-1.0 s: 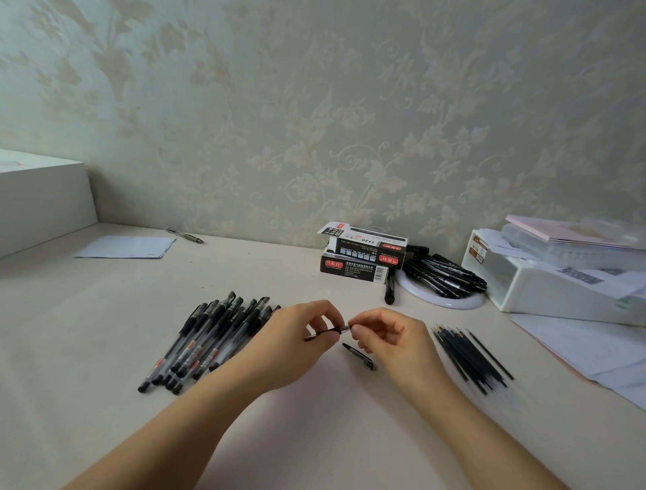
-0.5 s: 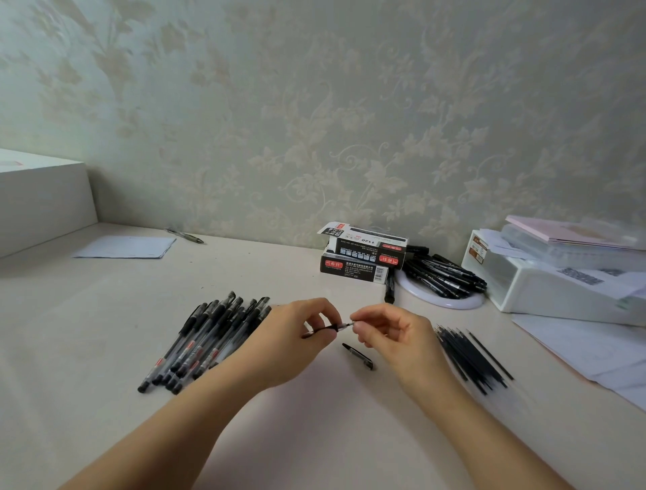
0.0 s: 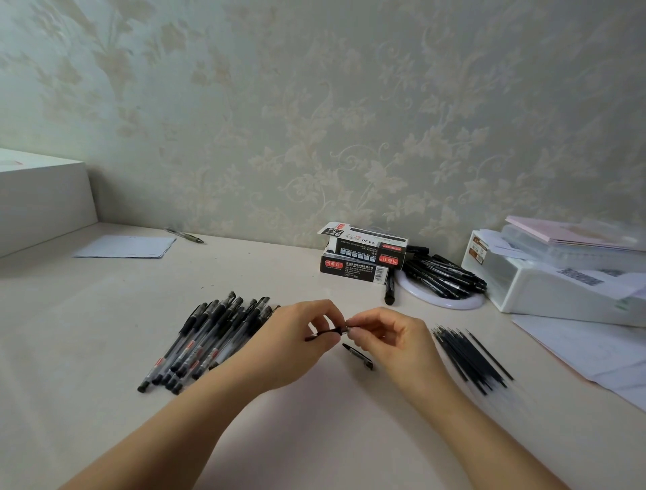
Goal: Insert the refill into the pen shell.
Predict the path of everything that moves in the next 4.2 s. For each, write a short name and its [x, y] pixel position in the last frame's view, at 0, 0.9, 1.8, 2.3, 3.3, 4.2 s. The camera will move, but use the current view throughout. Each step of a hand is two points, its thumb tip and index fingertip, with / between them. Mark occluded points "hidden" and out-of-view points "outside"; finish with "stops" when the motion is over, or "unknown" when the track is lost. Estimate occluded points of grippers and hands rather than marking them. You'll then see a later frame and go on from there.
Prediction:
black gel pen: [323, 332] [329, 332] [318, 324] [317, 329] [329, 332] [294, 324]
black pen cap: [358, 356] [358, 356] [357, 353] [362, 329] [364, 333] [305, 317]
left hand: [337, 333]/[346, 334] [344, 335]/[347, 333] [330, 326]/[331, 328] [331, 332]/[335, 332] [345, 334]/[338, 333] [295, 314]/[291, 314]
right hand: [348, 334]/[343, 325] [354, 317]/[356, 346] [343, 350]/[356, 347] [353, 337]/[353, 328] [350, 332]/[347, 332] [381, 316]/[379, 321]

